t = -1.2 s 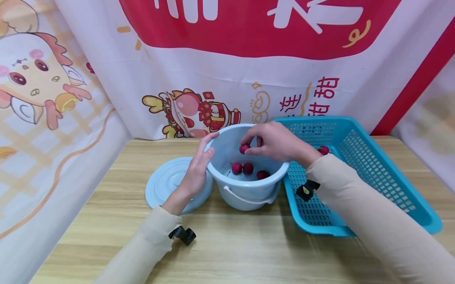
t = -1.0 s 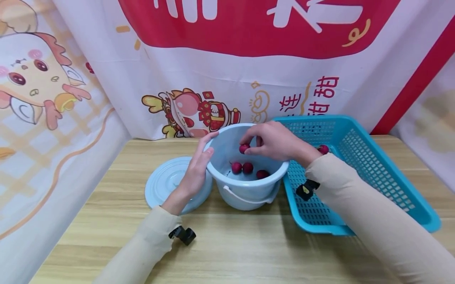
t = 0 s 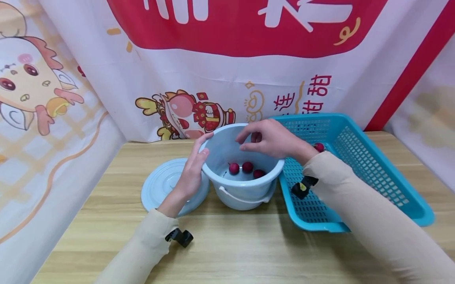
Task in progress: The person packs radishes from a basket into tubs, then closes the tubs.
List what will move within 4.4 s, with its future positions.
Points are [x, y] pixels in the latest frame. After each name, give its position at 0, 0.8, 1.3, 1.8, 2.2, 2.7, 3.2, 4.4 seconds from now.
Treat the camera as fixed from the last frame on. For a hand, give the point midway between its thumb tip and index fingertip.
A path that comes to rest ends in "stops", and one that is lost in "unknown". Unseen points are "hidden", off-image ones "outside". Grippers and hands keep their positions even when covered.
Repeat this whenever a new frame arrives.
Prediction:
red radish: hidden [315, 154] [315, 154] [315, 154] [314, 154] [314, 154] [312, 153] [282, 123]
right hand: [236, 145] [289, 128] [301, 136] [312, 146] [311, 150] [308, 154] [306, 152] [276, 123]

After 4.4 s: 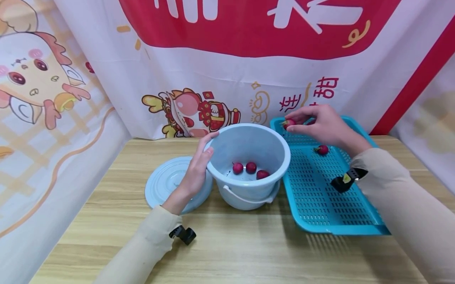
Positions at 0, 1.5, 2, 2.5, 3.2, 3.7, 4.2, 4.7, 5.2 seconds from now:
red radish: [289, 124] [245, 138] [246, 142] [245, 144] [247, 178] stops
right hand: [283, 124] [238, 139] [238, 145] [238, 146] [239, 145] [242, 142] [256, 135] [289, 127] [302, 135]

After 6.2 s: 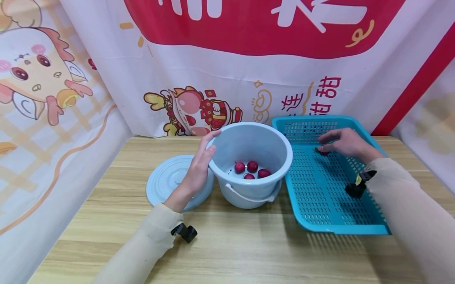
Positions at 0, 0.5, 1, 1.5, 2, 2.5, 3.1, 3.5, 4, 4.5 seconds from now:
red radish: [324, 150] [324, 149] [318, 151] [315, 138] [302, 128] [283, 124] [257, 132] [250, 144] [249, 147] [244, 174]
right hand: [315, 143] [318, 147] [312, 151] [308, 140] [295, 129] [275, 124] [250, 133] [242, 145] [241, 150] [242, 151]

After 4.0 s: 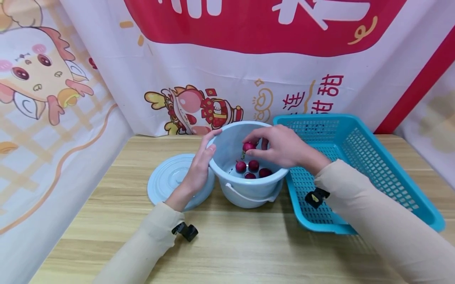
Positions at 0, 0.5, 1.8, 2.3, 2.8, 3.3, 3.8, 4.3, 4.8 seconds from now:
red radish: [249, 147] [244, 174] stops
left hand: [215, 136] [215, 136] [215, 136] [205, 129] [167, 129] [143, 140] [131, 161] [133, 167] [133, 166]
right hand: [242, 149] [243, 150] [242, 146] [222, 133] [201, 127] [173, 141] [179, 159] [184, 169] [179, 169]

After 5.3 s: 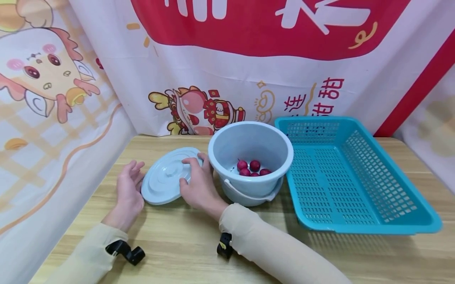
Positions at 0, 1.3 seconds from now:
light blue tub lid: [173, 174] [164, 166]

